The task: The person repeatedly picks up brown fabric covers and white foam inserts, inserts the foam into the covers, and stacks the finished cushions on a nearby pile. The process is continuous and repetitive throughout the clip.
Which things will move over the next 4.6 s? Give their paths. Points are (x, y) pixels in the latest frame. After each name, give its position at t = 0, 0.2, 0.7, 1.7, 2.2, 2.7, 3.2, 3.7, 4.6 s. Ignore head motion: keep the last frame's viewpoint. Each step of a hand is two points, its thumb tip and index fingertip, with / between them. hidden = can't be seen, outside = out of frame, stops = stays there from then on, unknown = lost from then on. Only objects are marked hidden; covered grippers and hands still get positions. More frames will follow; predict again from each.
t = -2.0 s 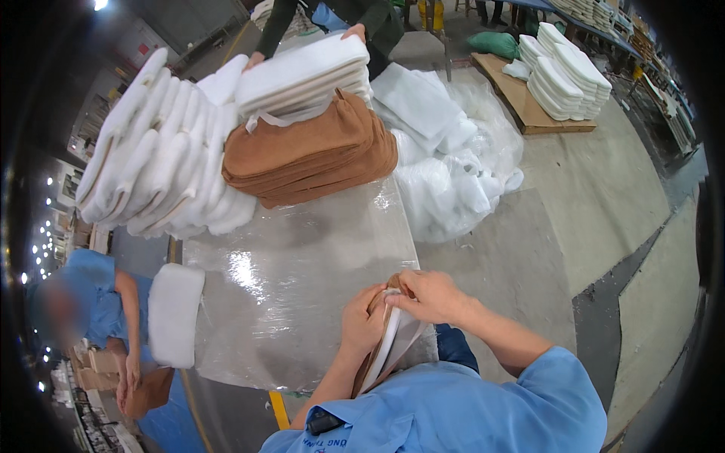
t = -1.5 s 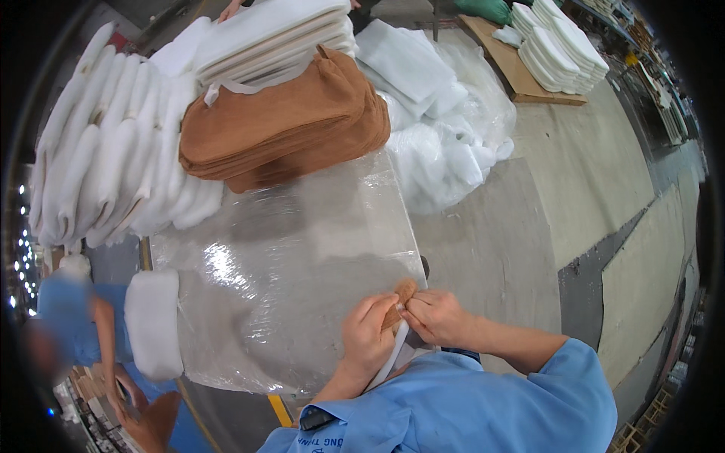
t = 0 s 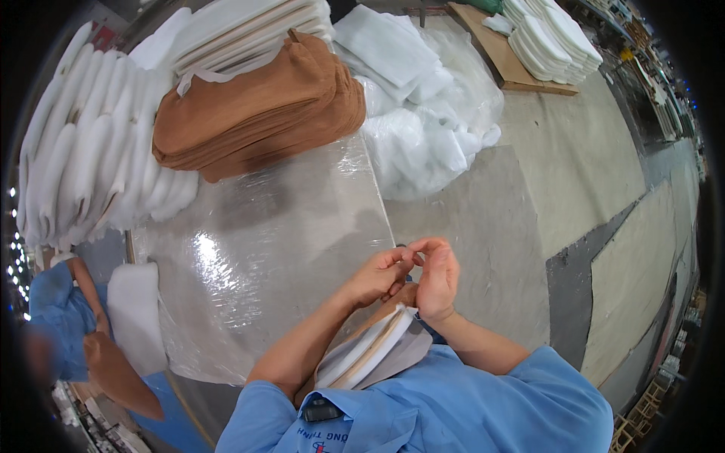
brown covered cushion: (374, 343) (393, 337) (399, 284) (401, 314) (368, 309) (342, 319) (315, 288) (314, 302) (322, 397)
left hand: (413, 259)/(418, 269) (407, 257)/(412, 260) (396, 268)/(406, 237) (366, 262)/(358, 235) (359, 256)/(348, 220) (362, 293)/(321, 236) (339, 283)/(311, 228) (343, 273)/(320, 221) (278, 396)/(303, 377)
right hand: (446, 246)/(413, 249) (444, 255)/(414, 254) (427, 269)/(407, 248) (395, 258)/(371, 244) (379, 275)/(359, 239) (352, 202)/(329, 196) (340, 159)/(311, 168) (336, 183)/(309, 187) (390, 196)/(380, 211)

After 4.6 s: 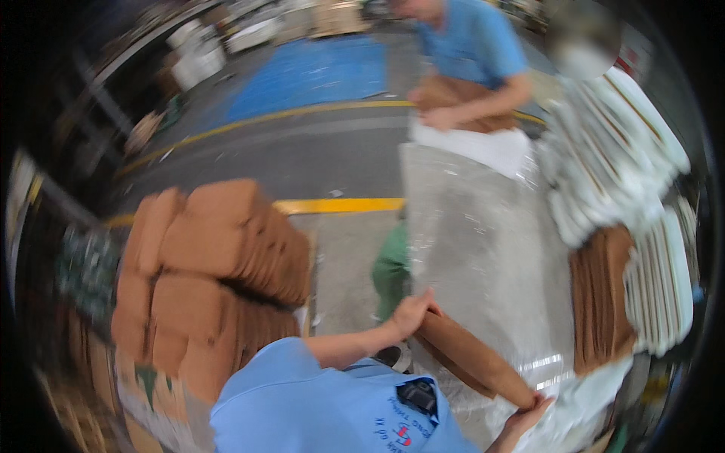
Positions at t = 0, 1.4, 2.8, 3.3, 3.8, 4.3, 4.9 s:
brown covered cushion: (473, 358) (195, 408) (185, 360) stops
brown covered cushion: (204, 245) (204, 245) (204, 245) (204, 245) (204, 245) (199, 250) (219, 251)
left hand: (432, 291)/(438, 317) (260, 436)/(243, 409) (181, 370)/(191, 373) (188, 375)/(183, 368) (269, 358)/(270, 348) (235, 256)/(239, 265) (240, 256)/(247, 265)
right hand: (552, 397)/(539, 388) (154, 380)/(134, 338) (221, 353)/(234, 342) (340, 400)/(345, 400) (427, 441)/(430, 442) (413, 398)/(415, 400) (346, 344)/(350, 347)

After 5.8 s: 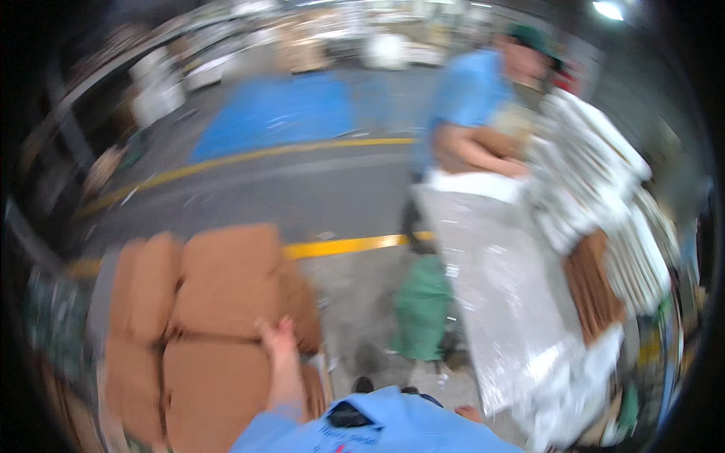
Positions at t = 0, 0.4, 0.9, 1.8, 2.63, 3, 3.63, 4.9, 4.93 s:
brown covered cushion: (227, 306) hidden hidden hidden hidden hidden (323, 342) stops
white foam insert: (650, 249) (650, 249) (650, 249) (650, 249) (646, 241) (651, 251) (529, 361) (505, 361) (507, 359)
left hand: (250, 310)/(266, 308) (393, 356)/(392, 362) (500, 405)/(497, 404) (540, 342)/(537, 342) (533, 344)/(518, 340) (526, 346)/(517, 341) (482, 330)/(470, 332) (482, 392)/(491, 374) (481, 394)/(491, 376)
right hand: (451, 402)/(450, 405) (459, 426)/(455, 428) outside (640, 321)/(636, 318) (662, 256)/(653, 257) (657, 272)/(657, 270) (575, 380)/(570, 364) (497, 399)/(496, 378) (499, 398)/(498, 377)

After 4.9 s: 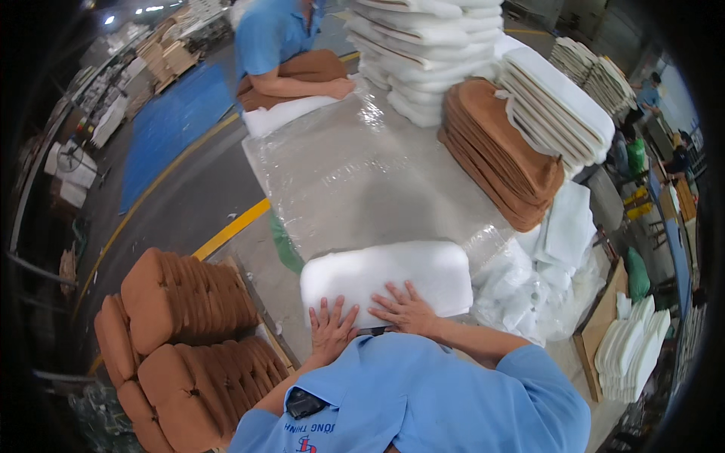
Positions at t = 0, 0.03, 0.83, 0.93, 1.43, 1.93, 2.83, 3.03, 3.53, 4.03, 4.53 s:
white foam insert: (386, 281) (387, 279) (386, 275) (387, 275) (379, 258) (390, 265) (384, 267) (388, 265) (392, 252) stops
left hand: (359, 327)/(359, 304) (358, 328)/(359, 306) (301, 270)/(290, 259) (303, 260)/(296, 255) (276, 260)/(282, 252) (308, 268)/(301, 251) (345, 283)/(331, 267) (353, 280)/(337, 262) (343, 270)/(331, 252) (342, 261)/(333, 245) (339, 266)/(332, 236)
right hand: (387, 330)/(372, 306) (387, 329)/(372, 306) (473, 228)/(470, 236) (463, 234)/(455, 244) (481, 223)/(460, 229) (478, 233)/(457, 242) (368, 240)/(380, 242) (410, 229)/(422, 239) (437, 198)/(436, 210) (348, 303)/(347, 305) (444, 213)/(442, 223)

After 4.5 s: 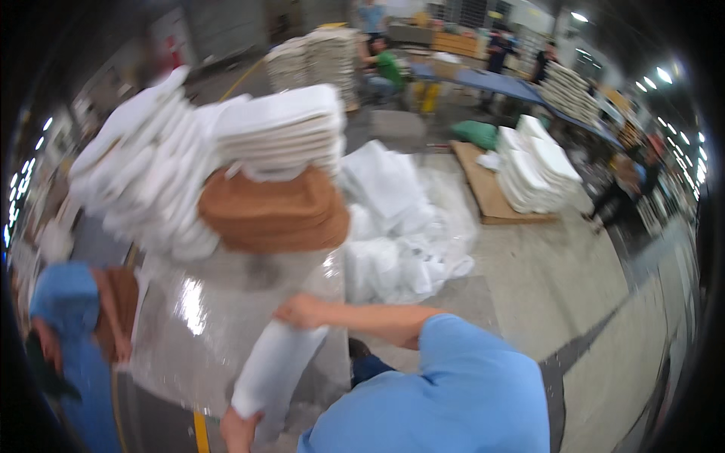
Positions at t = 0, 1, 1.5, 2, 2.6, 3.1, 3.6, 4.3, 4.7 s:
white foam insert: (275, 368) (278, 369) (281, 373) (322, 396) (315, 401) (323, 401) (320, 400) (309, 387) (313, 403)
brown fabric cover: (270, 196) (270, 196) (270, 196) (270, 196) (270, 196) (270, 196) (270, 196) (270, 196) (254, 221)
left hand: (263, 414)/(239, 400) (263, 396)/(233, 377) (257, 426)/(241, 418) (309, 451)/(292, 440) (317, 450)/(294, 438) (251, 452)/(263, 451) (279, 430)/(280, 425) (300, 434)/(280, 417) (313, 440)/(292, 420)
right hand: (269, 318)/(279, 321) (267, 320)/(279, 324) (294, 292)/(294, 314) (348, 335)/(343, 342) (314, 426)/(302, 420) (316, 304)/(330, 303) (316, 362)/(321, 347) (273, 257)/(272, 245) (256, 233)/(258, 227)

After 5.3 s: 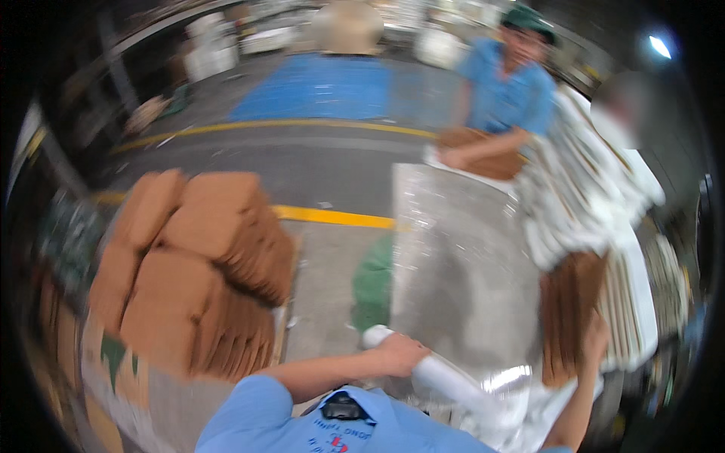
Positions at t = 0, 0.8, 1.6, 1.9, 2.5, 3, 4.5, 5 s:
white foam insert: (442, 376) (439, 382) (447, 389) stops
brown fabric cover: (587, 300) (474, 335) (496, 317) (492, 304) (481, 333) (486, 326) (479, 346) (487, 349)
left hand: (405, 367)/(420, 355) (382, 369)/(400, 351) (462, 277)/(467, 260) (478, 280)/(484, 261) (463, 317)/(473, 324) (476, 296)/(489, 297) (459, 378)/(474, 368) (465, 381)/(476, 372)
right hand: (590, 311)/(588, 306) (505, 349)/(501, 336) (545, 349)/(546, 334) (518, 336)/(512, 331) (524, 342)/(526, 338) (527, 341)/(528, 337) (534, 316)/(527, 312) (544, 322)/(539, 318)

